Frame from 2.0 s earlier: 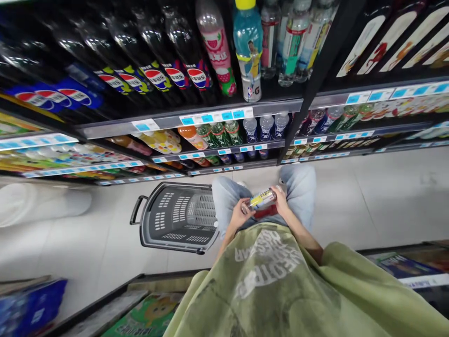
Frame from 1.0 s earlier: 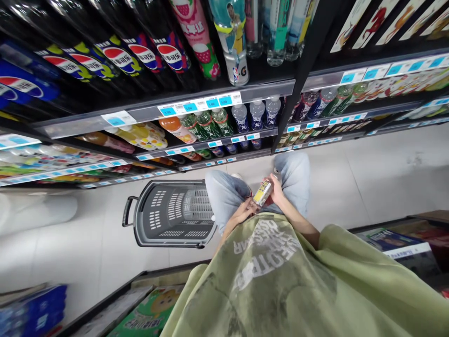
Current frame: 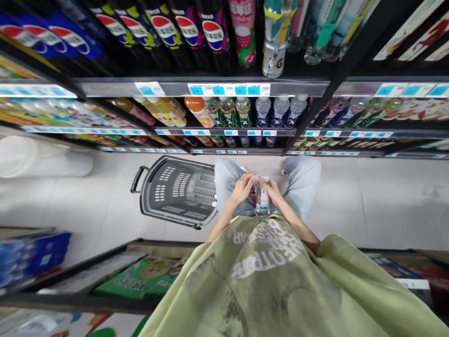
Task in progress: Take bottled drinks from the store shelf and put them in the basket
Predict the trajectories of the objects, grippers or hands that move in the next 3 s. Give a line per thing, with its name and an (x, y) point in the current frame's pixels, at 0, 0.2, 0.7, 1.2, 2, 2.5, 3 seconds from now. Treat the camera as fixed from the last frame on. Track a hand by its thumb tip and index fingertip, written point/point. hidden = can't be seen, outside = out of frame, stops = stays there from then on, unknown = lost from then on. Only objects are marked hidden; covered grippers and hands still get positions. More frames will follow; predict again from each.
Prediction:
clear bottle with yellow label: (262, 198) (254, 198) (229, 190) (192, 202) (204, 212) (200, 207) (194, 201)
right hand: (258, 182)/(259, 180) (247, 199)/(253, 182) (281, 179)/(281, 175) (307, 175)/(306, 175) (302, 174)/(296, 167) (301, 171)/(296, 167) (298, 169)/(297, 169)

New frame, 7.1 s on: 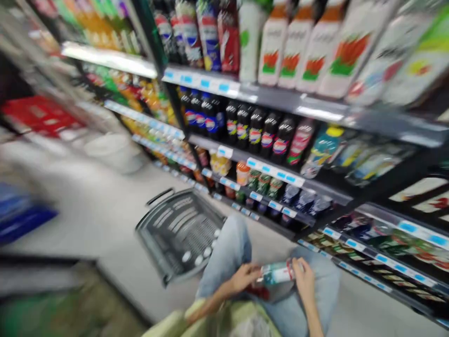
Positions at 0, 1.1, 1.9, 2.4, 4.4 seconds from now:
clear bottle with green label: (276, 273) (212, 236) (201, 255) (200, 251) hidden
left hand: (270, 280)/(265, 269) (197, 232)/(193, 234) (203, 250)/(201, 246) (204, 246)/(202, 244) unknown
right hand: (292, 257)/(294, 271) (314, 263)/(317, 265) (312, 269)/(311, 270) (309, 231)/(311, 231) unknown

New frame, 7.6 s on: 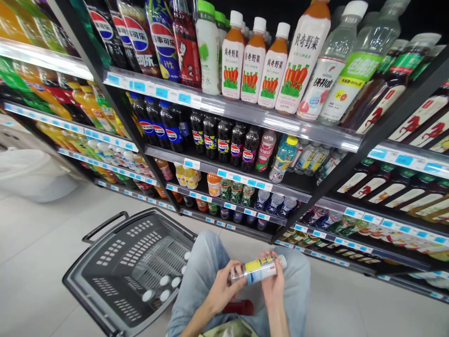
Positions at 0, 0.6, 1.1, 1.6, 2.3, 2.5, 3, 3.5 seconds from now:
clear bottle with yellow label: (257, 271) (254, 276) (243, 292) (168, 257) (175, 275) (177, 274) (178, 265) (175, 267)
left hand: (246, 278)/(244, 268) (246, 271)/(249, 260) (246, 297)/(249, 281) (173, 250)/(165, 253) (183, 266)/(179, 266) (184, 266)/(179, 266) (179, 265)/(175, 264) (176, 274)/(177, 270)
right hand: (277, 258)/(271, 255) (260, 261)/(266, 253) (233, 295)/(246, 261) (294, 268)/(298, 260) (298, 269)/(302, 267) (297, 250)/(300, 249) (311, 170)/(321, 159) unknown

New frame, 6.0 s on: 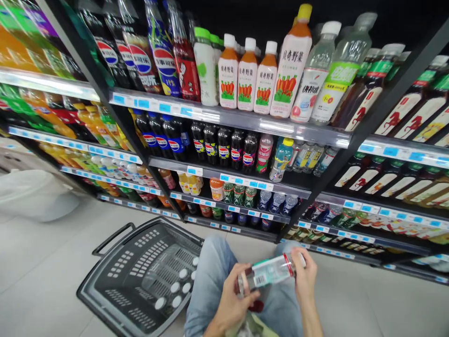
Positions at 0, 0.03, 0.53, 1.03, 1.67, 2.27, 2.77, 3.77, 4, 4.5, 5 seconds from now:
clear bottle with green label: (268, 272) (268, 273) (264, 273) (266, 272) (262, 271) (248, 268) (193, 250) (193, 271) (192, 271) (189, 261) (189, 261)
left hand: (257, 293)/(250, 271) (256, 291)/(250, 271) (253, 289)/(242, 264) (241, 261)/(244, 290) (250, 270)/(254, 300) (253, 257)/(247, 258) (185, 243)/(180, 248) (198, 261)/(195, 264) (197, 261)/(194, 262) (210, 256)/(206, 251) (219, 251)/(211, 240)

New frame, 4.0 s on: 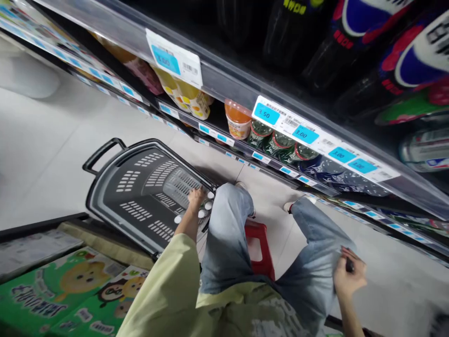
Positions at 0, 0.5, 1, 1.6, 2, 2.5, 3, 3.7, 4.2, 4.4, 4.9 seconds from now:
clear bottle with green label: (200, 198) (197, 190) stops
clear bottle with pink label: outside outside outside outside outside (309, 295) (303, 311) (317, 320) (316, 318) (317, 322) (320, 326)
left hand: (205, 192)/(201, 190) (219, 210)/(214, 198) (231, 209)/(221, 193) (228, 210)/(220, 193) (227, 213)/(218, 197) (256, 290)/(253, 251) (272, 333)/(272, 283) outside/(283, 292) outside/(290, 304) outside/(287, 294) outside/(286, 292)
right hand: (343, 255)/(341, 251) (334, 246)/(331, 241) outside outside unknown

